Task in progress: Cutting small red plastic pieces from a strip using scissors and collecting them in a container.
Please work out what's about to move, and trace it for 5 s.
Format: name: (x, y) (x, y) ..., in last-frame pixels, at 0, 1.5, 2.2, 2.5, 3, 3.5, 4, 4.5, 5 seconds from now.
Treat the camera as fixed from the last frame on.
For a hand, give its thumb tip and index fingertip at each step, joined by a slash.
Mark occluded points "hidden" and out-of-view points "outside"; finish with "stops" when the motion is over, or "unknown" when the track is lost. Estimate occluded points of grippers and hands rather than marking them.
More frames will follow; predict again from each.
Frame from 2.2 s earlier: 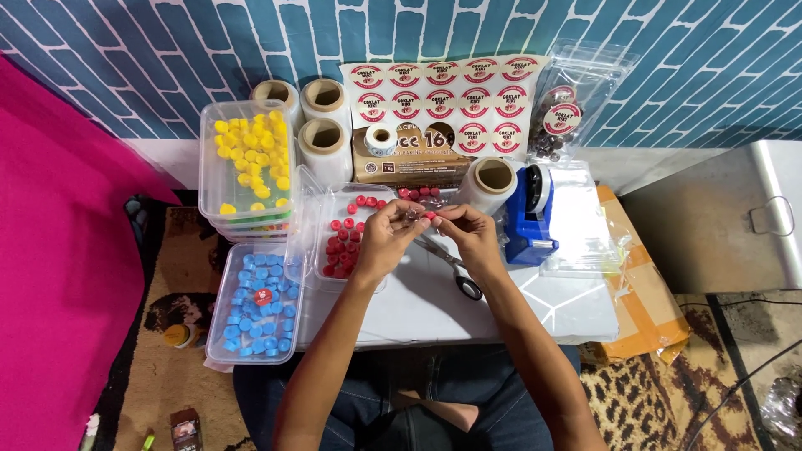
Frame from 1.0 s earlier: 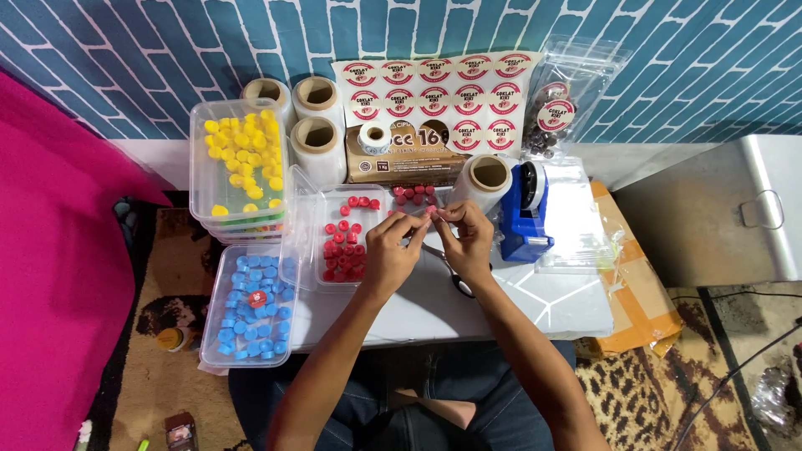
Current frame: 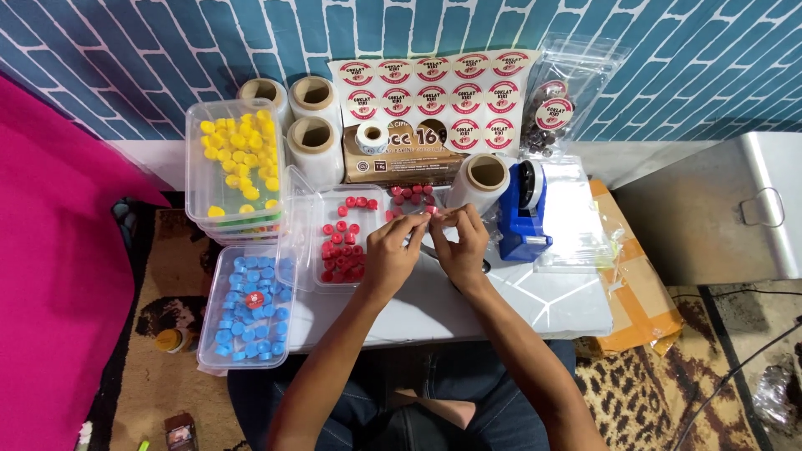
small red piece in clear wrap: (431, 210) (429, 217) (425, 218) (421, 223) stops
left hand: (426, 220)/(432, 215) (419, 222)/(423, 211) (416, 231)/(422, 197) (415, 228)/(410, 226) (417, 229)/(406, 250) (411, 222)/(409, 248) (420, 226)/(412, 244) (409, 217)/(408, 241) (414, 223)/(411, 245)
right hand: (431, 214)/(439, 229) (427, 223)/(428, 207) (424, 224)/(422, 211) (420, 229)/(416, 217) (423, 237)/(424, 227) (421, 233)/(419, 224) (424, 229)/(417, 221) (426, 232)/(419, 218) (419, 233)/(418, 223)

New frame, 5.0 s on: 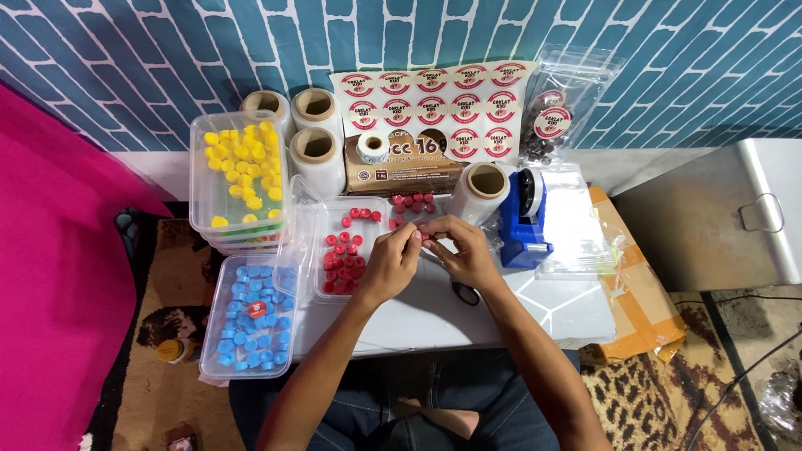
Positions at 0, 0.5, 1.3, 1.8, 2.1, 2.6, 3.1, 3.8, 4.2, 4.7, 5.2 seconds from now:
left hand: (417, 230)/(414, 252) (417, 233)/(429, 243) (422, 235)/(423, 253) stops

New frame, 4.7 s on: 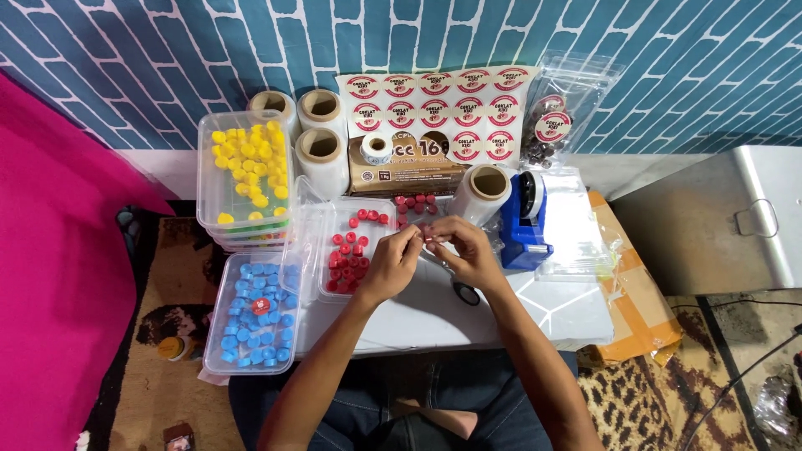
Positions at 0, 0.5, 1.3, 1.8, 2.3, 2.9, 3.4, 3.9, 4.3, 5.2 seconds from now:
small red piece in clear wrap: (427, 233) (427, 236) (424, 231) (420, 227) (416, 225) (435, 234) (438, 235) (433, 234) (468, 256) (468, 256)
left hand: (419, 237)/(418, 254) (420, 236)/(419, 253) (418, 232)/(418, 251) (414, 231)/(419, 243) (407, 228)/(415, 241) (429, 240)/(429, 247) (428, 240)/(430, 250) (423, 239)/(425, 254) (422, 237)/(423, 253) (427, 242)/(424, 233)
right hand: (426, 244)/(424, 232) (423, 245)/(421, 231) (439, 231)/(436, 214) (467, 292)/(481, 276) (479, 302)/(472, 301) (447, 305)/(453, 307) (445, 296)/(452, 299) (439, 294)/(452, 296) (438, 296)/(450, 300) (462, 277)/(460, 263)

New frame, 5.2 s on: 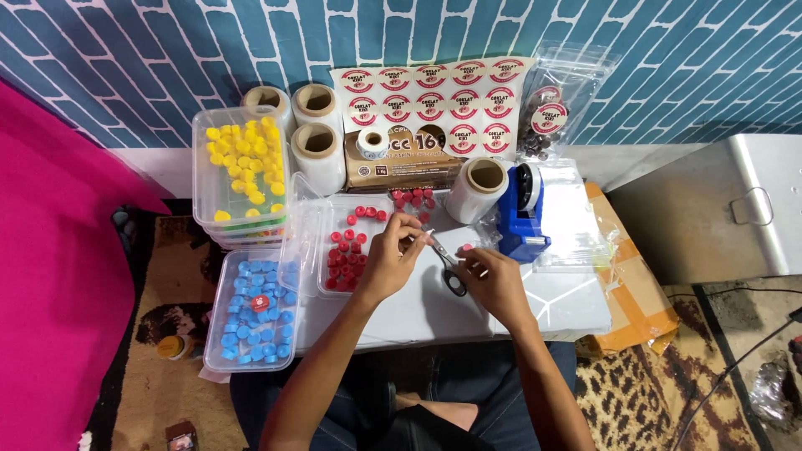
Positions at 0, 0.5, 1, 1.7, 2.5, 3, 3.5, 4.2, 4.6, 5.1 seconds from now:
small red piece in clear wrap: (466, 248) (466, 248) (466, 248) (467, 236) (435, 234) stops
left hand: (424, 236)/(421, 227) (441, 257)/(441, 249) (430, 239)/(427, 233) (426, 242)/(429, 244) (429, 241)/(434, 227) (426, 240)/(426, 224) (429, 241)/(426, 226) stops
right hand: (460, 270)/(457, 256) (451, 257)/(448, 252) (493, 231)/(488, 233) (468, 241)/(462, 231) (433, 246)/(437, 225) (539, 230)/(544, 231) (547, 232)/(544, 239) (530, 257)/(527, 262) (477, 257)/(476, 258) (445, 235)/(440, 235)

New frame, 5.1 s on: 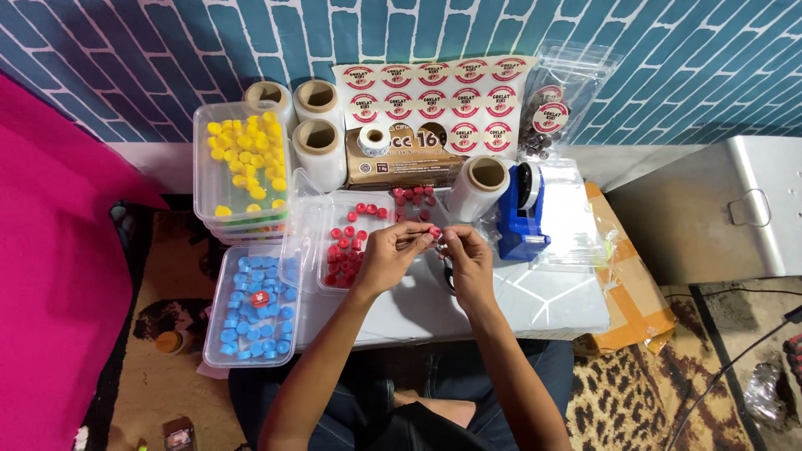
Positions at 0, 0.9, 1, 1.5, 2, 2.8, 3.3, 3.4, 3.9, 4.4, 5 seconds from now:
left hand: (432, 236)/(433, 226) (436, 247)/(433, 227) (434, 243)/(431, 228) (434, 240)/(437, 227) (435, 243)/(437, 232) (428, 245)/(416, 234) (424, 242)/(408, 235) (427, 243)/(413, 237) (431, 243)/(415, 240) (431, 241)/(414, 233) (435, 242)/(433, 236)
right hand: (447, 232)/(442, 232) (443, 232)/(438, 230) (442, 233)/(438, 232) (455, 232)/(451, 221) (441, 234)/(439, 232) (451, 230)/(443, 216) (432, 241)/(431, 235) (435, 241)/(432, 232) stops

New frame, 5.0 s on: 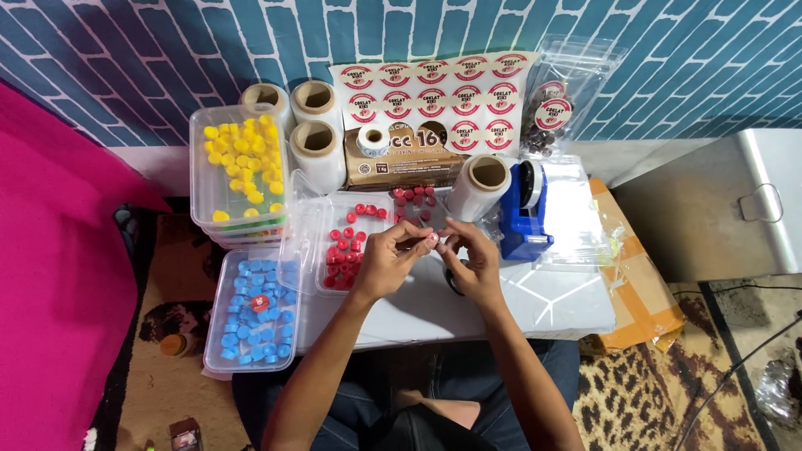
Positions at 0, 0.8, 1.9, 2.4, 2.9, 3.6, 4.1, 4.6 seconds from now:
small clear plastic wrapper: hidden hidden hidden (429, 223) (410, 213) (414, 225) stops
left hand: (433, 242)/(432, 236) (431, 239)/(432, 230) (382, 217)/(391, 221) (386, 217)/(393, 219) (401, 216)/(398, 207) (406, 226)/(407, 226) stops
right hand: (438, 245)/(443, 223) (439, 237)/(434, 229) (433, 231)/(435, 227) (426, 221)/(434, 217) (423, 239)/(410, 227) (422, 230)/(430, 219) (433, 224)/(432, 219) (422, 229)/(437, 208)

